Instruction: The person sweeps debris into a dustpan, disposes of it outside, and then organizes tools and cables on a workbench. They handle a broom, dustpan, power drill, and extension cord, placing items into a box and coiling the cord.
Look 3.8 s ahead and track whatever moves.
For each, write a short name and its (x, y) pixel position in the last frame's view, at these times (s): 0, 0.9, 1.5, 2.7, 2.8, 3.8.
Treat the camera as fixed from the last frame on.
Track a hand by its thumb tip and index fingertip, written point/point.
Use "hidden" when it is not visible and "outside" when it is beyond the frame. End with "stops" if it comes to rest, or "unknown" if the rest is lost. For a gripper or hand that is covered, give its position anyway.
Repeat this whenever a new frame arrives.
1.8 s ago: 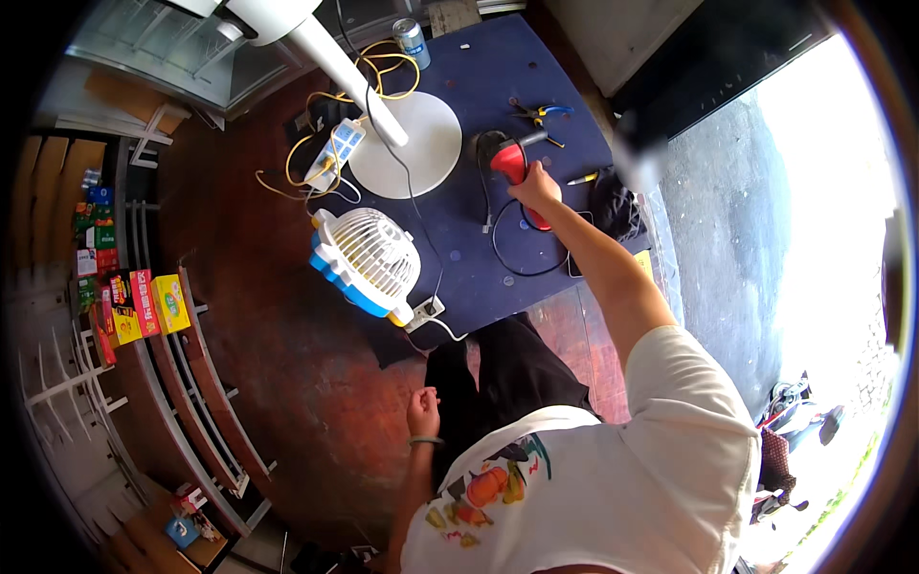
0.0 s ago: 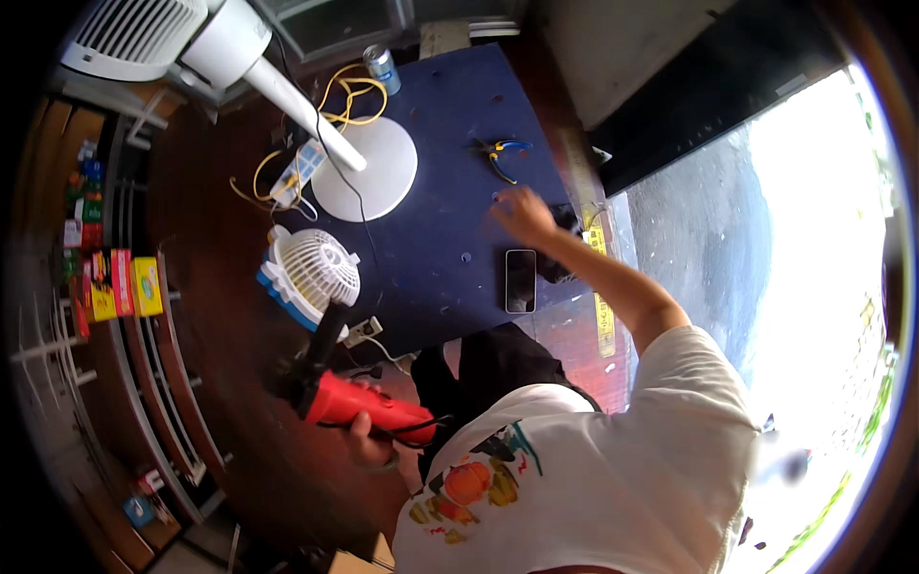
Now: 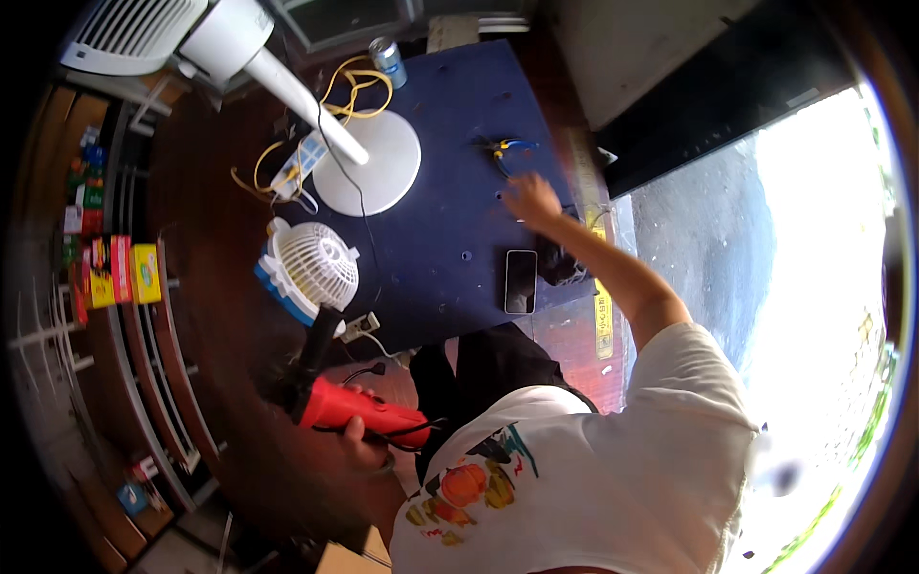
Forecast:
red angle grinder: (339, 408) (365, 516) (316, 539) (201, 539) (198, 533) (171, 550)
yellow-handled pliers: (501, 149) (515, 234) (333, 469) (194, 531) (188, 525) (168, 547)
left hand: (363, 410)/(361, 383) (383, 517)/(373, 500) (329, 543)/(321, 528) (201, 539)/(199, 533) (199, 536)/(197, 529) (174, 553)/(169, 544)
right hand: (501, 196)/(512, 180) (512, 241)/(514, 242) (327, 464)/(335, 469) (193, 530)/(190, 523) (190, 527)/(189, 521) (186, 527)/(192, 530)

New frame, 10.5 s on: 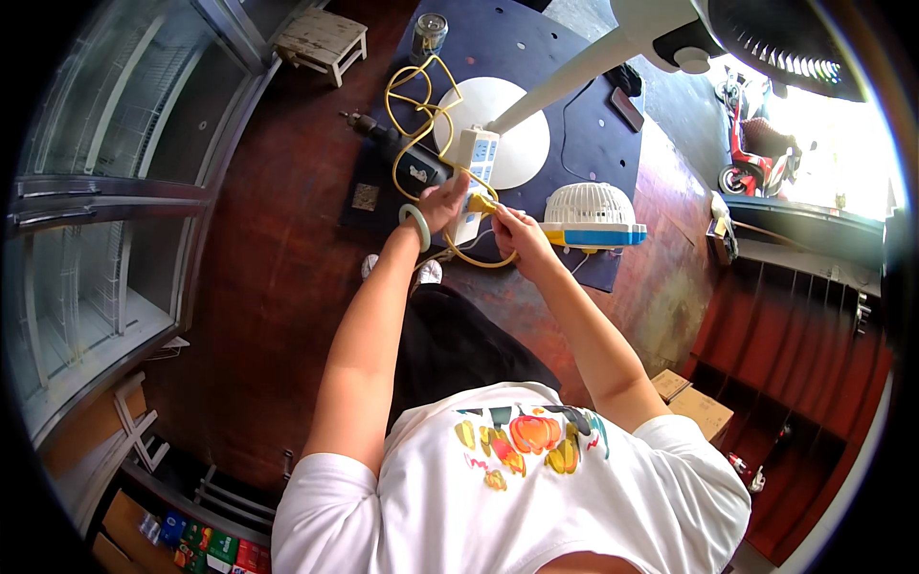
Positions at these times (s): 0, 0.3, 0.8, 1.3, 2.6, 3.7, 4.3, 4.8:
white power strip: (475, 179) (484, 176) (482, 173) (481, 167) (606, 176) (542, 146) (542, 170) (542, 170)
left hand: (468, 179)/(466, 175) (483, 179)/(490, 189) (487, 172)/(486, 188) (466, 146)/(496, 160) (305, 160)/(329, 165) (101, 168)/(118, 133) (99, 179)/(99, 164) (315, 196)/(334, 200)
right hand: (502, 208)/(497, 228) (497, 209)/(499, 228) (538, 229)/(542, 258) (509, 270)/(499, 286) (614, 183)/(622, 190) (544, 144)/(559, 144) (414, 298)/(408, 281) (462, 243)/(459, 241)

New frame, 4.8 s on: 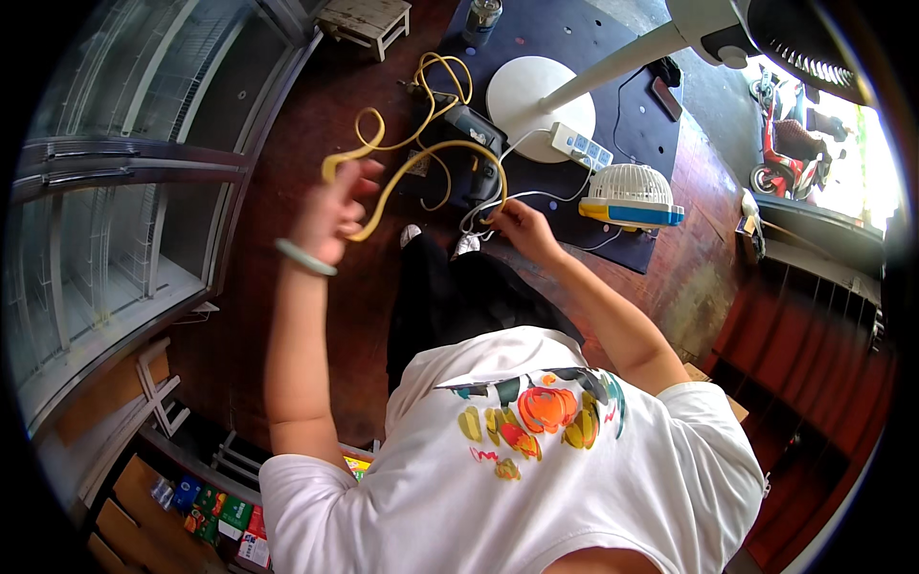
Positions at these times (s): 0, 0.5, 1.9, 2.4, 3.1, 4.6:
black power drill with yellow cord: (472, 132) (472, 132) (472, 132) (452, 123) (427, 148) (213, 350)
white power strip: (580, 146) (580, 146) (580, 146) (563, 152) (559, 169) (559, 168)
left hand: (353, 166)/(371, 171) (434, 202)/(451, 217) (460, 191)/(454, 184) (509, 176)/(485, 173) (461, 210)/(436, 199) (262, 470)/(254, 392)
right hand: (495, 217)/(492, 216) (481, 209)/(478, 200) (541, 190)/(547, 190) (480, 143)/(490, 145) (462, 150)/(472, 149) (480, 178)/(461, 166)

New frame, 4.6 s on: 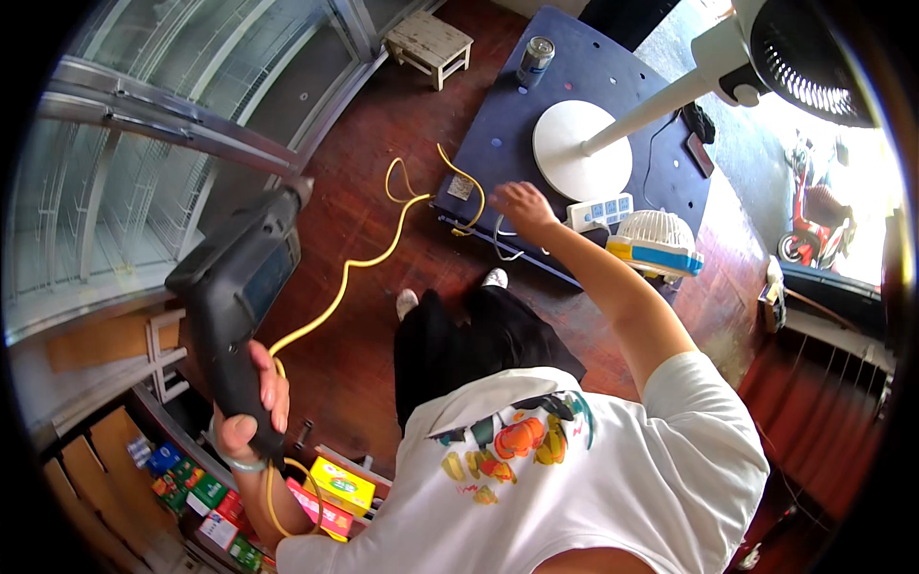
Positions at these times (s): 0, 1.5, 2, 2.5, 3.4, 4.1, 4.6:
black power drill with yellow cord: (237, 287) (215, 419) (349, 440) (437, 526) outside outside outside
left hand: (246, 424)/(259, 355) (192, 484)/(216, 450) (312, 477)/(344, 458) (430, 539)/(427, 534) outside outside outside
right hand: (511, 213)/(494, 199) (544, 422)/(535, 420) (467, 509)/(436, 523) (494, 566)/(487, 566) outside outside outside

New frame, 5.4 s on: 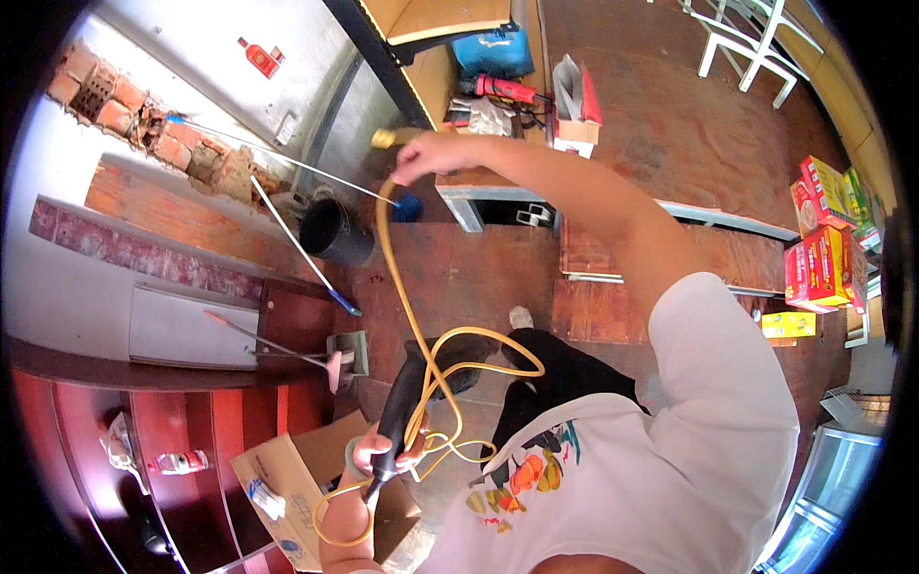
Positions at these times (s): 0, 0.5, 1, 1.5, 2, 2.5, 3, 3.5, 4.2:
black power drill with yellow cord: (421, 373) (369, 111) (492, 94) (528, 61) (526, 51) (524, 48) (526, 44) (526, 44) hidden
left hand: (381, 444)/(422, 428) (328, 217)/(373, 194) (485, 160)/(480, 143) (497, 100)/(499, 80) (479, 74)/(493, 58) (477, 57)/(492, 37) (476, 60)/(490, 41) (524, 61)/(525, 60) (588, 308)/(589, 303)
right hand: (398, 183)/(413, 182) (540, 247)/(541, 260) (499, 113)/(486, 123) (516, 74)/(513, 76) (502, 52)/(495, 49) (488, 49)/(485, 61) (522, 86)/(516, 96) (601, 192)/(595, 190) (553, 426)/(553, 419)

